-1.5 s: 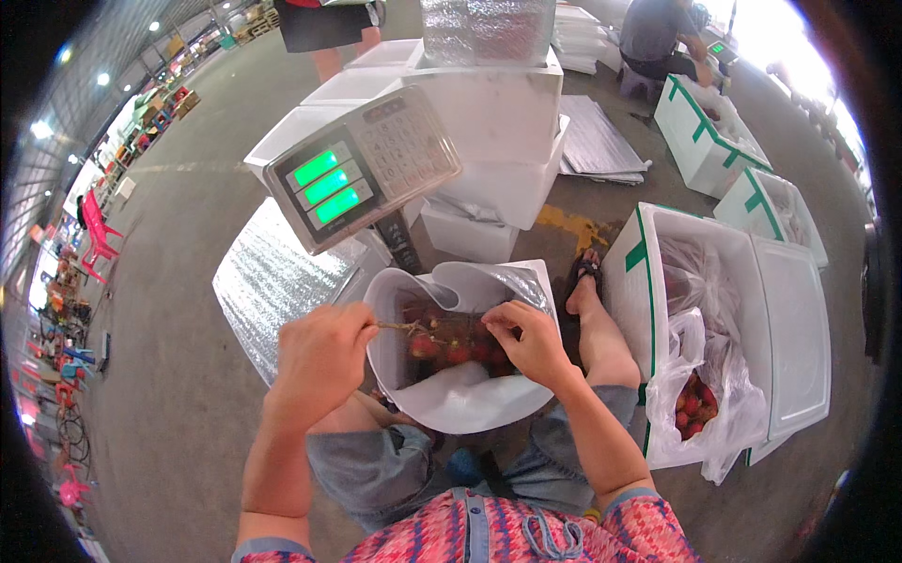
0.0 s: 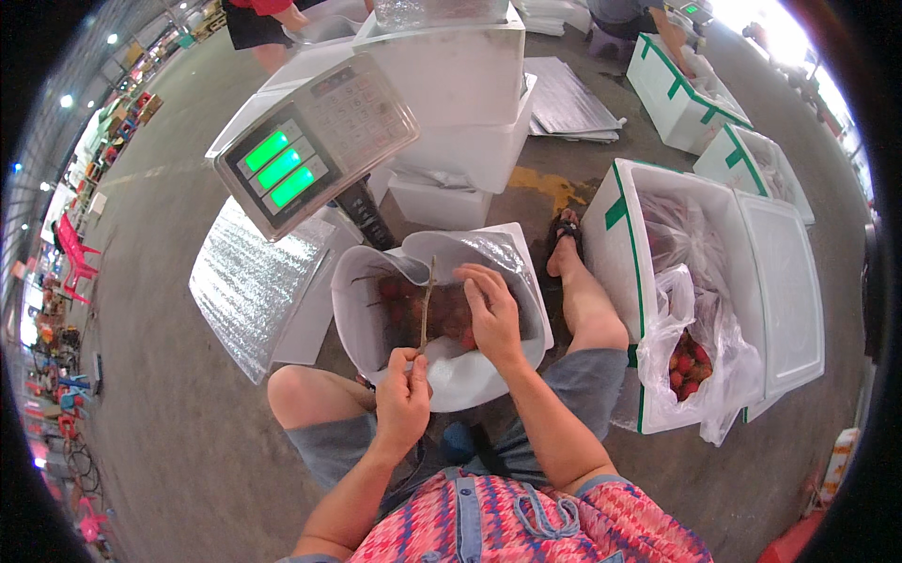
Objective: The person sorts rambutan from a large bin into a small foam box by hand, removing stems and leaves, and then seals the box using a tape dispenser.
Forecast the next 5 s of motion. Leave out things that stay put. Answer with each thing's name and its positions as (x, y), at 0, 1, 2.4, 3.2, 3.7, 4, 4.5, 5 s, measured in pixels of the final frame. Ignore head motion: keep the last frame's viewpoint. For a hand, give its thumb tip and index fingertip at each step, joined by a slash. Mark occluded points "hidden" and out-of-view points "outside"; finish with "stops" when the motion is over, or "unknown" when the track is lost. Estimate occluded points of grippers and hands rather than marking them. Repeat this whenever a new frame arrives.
left hand: (422, 361)/(422, 365) outside (426, 305)/(421, 288) (406, 341)/(400, 332) (459, 322)/(467, 305) (434, 279)/(438, 253) (446, 312)/(454, 296) (457, 343)/(467, 325)
right hand: (470, 281)/(465, 269) (747, 395)/(748, 388) (446, 262)/(454, 258) (476, 349)/(462, 330) (720, 350)/(710, 349) (527, 365)/(518, 350) (611, 317)/(591, 322) (644, 375)/(650, 346)

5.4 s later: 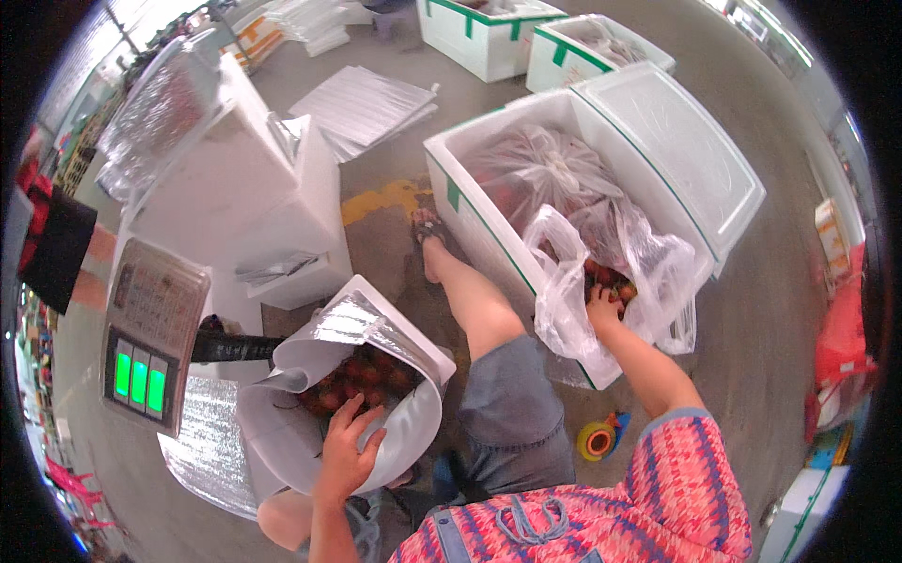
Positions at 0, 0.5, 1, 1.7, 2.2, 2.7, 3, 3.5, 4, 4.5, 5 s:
rambutan bunch with a leaf: hidden hidden hidden (613, 279) (683, 220) (345, 397) hidden hidden hidden hidden hidden
left hand: (382, 434)/(379, 410) (397, 446)/(391, 422) (374, 452)/(369, 429) (401, 455)/(396, 432) (392, 455)/(387, 431) (322, 375)/(314, 350) (315, 359)/(310, 333) (324, 414)/(324, 407) (335, 425)/(339, 410) (349, 377)/(348, 357) (387, 347)/(367, 325)
right hand: (583, 316)/(582, 298) (585, 298)/(598, 285) (599, 312)/(589, 287) (602, 311)/(611, 283) (691, 195)/(684, 179) (343, 403)/(325, 348) (373, 387)/(334, 385) (401, 339)/(387, 329) (367, 307)/(365, 297) (371, 337)/(362, 321) (422, 405)/(422, 400)

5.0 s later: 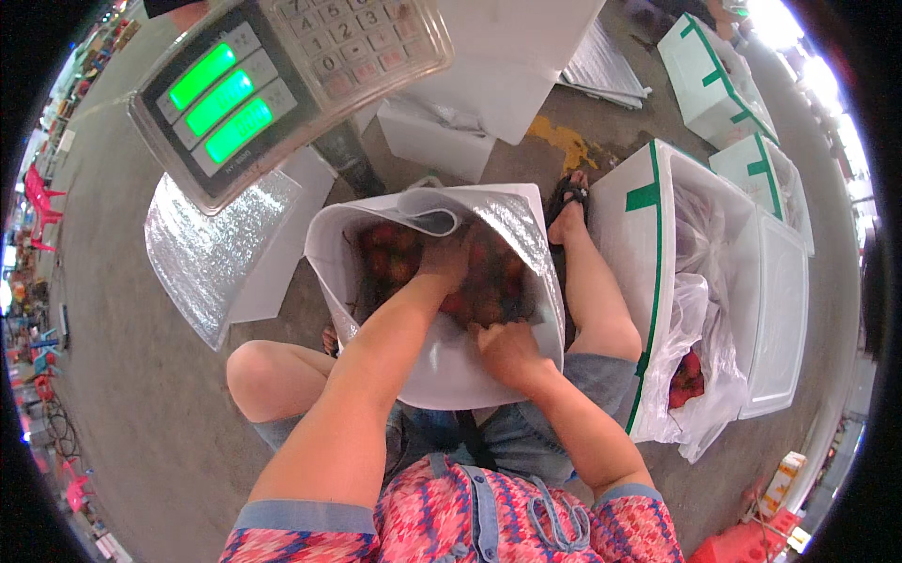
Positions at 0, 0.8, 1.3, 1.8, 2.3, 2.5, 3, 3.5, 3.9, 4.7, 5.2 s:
bunch of red rambutan: hidden hidden hidden hidden (695, 385) (734, 389) (605, 392) hidden hidden hidden hidden
left hand: (472, 263)/(467, 229) (421, 350)/(431, 321) (455, 373)/(462, 338) (433, 387)/(438, 350) (430, 381)/(438, 343) (425, 377)/(431, 340) (341, 356)/(327, 325) (335, 378)/(312, 338) unknown
right hand: (484, 347)/(482, 340) (683, 358)/(680, 357) (622, 390)/(637, 356) (640, 395)/(641, 386) (693, 382)/(693, 367) (750, 388)/(748, 370) (669, 441)/(638, 341) (547, 381)/(536, 359) (705, 353)/(696, 339) (646, 345)/(652, 346) (647, 352)/(652, 347)

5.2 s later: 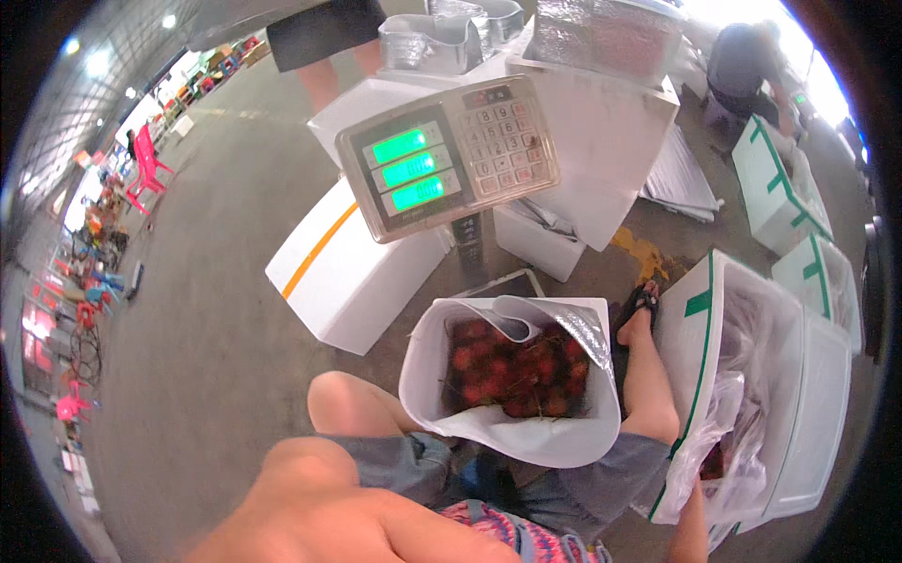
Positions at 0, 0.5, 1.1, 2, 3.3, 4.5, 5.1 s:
white plastic bag of rambutan: (719, 453) (719, 453) (719, 453) (719, 453) (719, 453) (703, 441) (718, 444)
right hand: (684, 455)/(690, 450) (670, 472)/(677, 462) (664, 483)/(669, 466) (673, 485)/(681, 457) (748, 508)/(777, 445) (706, 447)/(708, 443) (771, 435)/(782, 431)

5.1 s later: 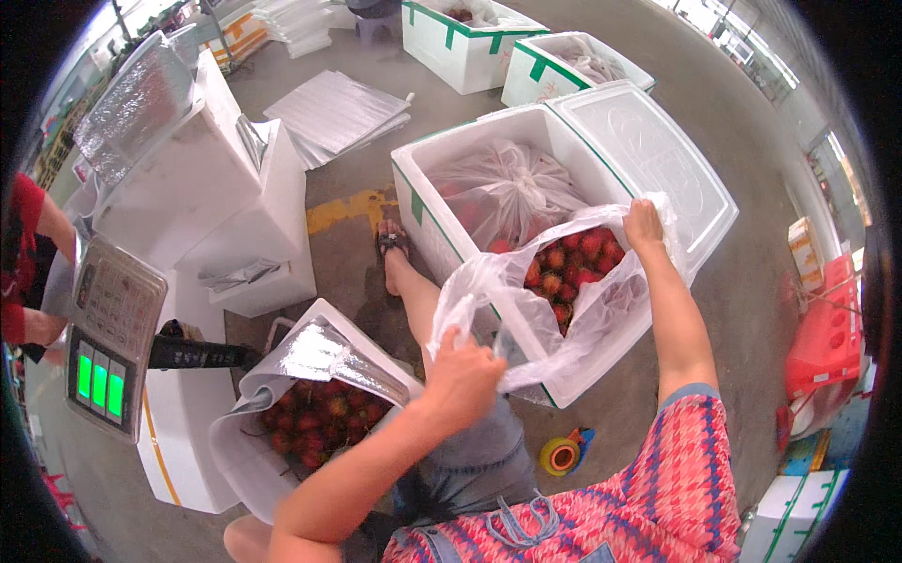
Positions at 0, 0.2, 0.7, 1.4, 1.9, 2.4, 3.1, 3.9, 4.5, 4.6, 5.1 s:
white plastic bag of rambutan: (564, 281) (571, 299) (560, 310) (563, 300) (576, 289) (547, 288) stops
bunch of red and yellow rambutan: hidden hidden hidden hidden hidden hidden hidden (614, 285) (490, 341) (357, 410) (320, 415)
left hand: (486, 383)/(488, 377) (518, 419)/(518, 418) (509, 432)/(513, 428) (546, 447)/(555, 423) (500, 318)/(490, 264) (499, 367)/(502, 339) (390, 477)/(386, 465) (318, 483)/(316, 472) (372, 506)/(325, 418) (316, 522)/(292, 428) (288, 464)/(282, 451)
right hand: (621, 218)/(629, 205) (608, 248)/(617, 256) (614, 238)/(642, 264) (603, 219)/(596, 175) (676, 273)/(679, 272) (547, 288)/(536, 244) (564, 266)/(561, 249) (653, 269)/(653, 247) (595, 404)/(571, 248) (411, 464)/(374, 347) (344, 418)/(305, 409)

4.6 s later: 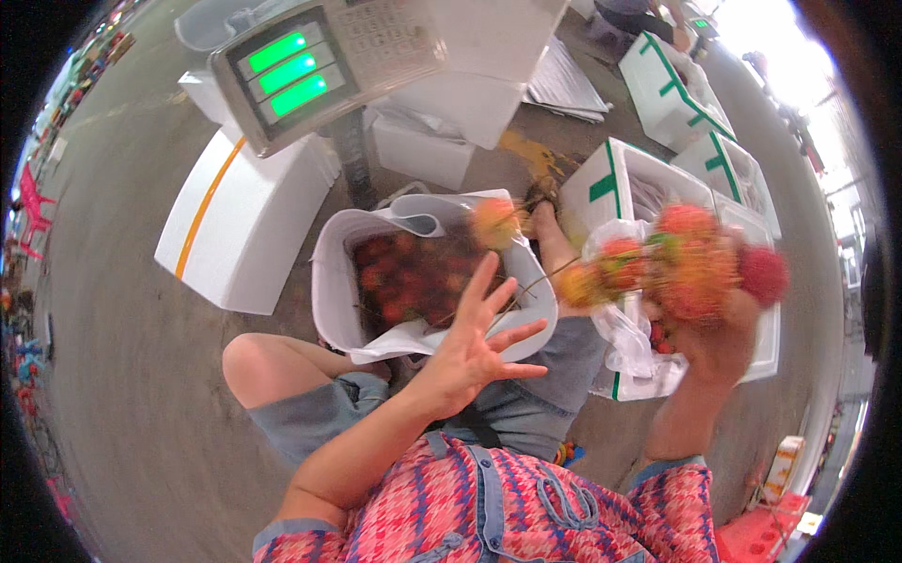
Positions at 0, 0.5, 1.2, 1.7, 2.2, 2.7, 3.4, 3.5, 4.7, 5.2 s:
bunch of red and yellow rambutan: (669, 265) (447, 278) hidden hidden hidden hidden hidden hidden hidden hidden
bunch of red rambutan: hidden hidden hidden hidden hidden hidden (664, 328) (677, 335) (424, 289) (423, 291)
left hand: (499, 351)/(483, 261) (394, 298)/(387, 283) (410, 249)/(419, 223) (363, 41)/outside (365, 52)/outside (332, 55)/outside (399, 249)/(402, 231) (404, 245)/(407, 225) (348, 226)/(369, 201) (413, 270)/(411, 255)
right hand: (714, 305)/(710, 238) (468, 295)/(440, 264) (639, 335)/(648, 311) (632, 330)/(638, 310) (626, 335)/(636, 313) (631, 331)/(631, 313) (680, 342)/(687, 331) (700, 340)/(701, 333) (442, 290)/(422, 261) (432, 277)/(429, 248)

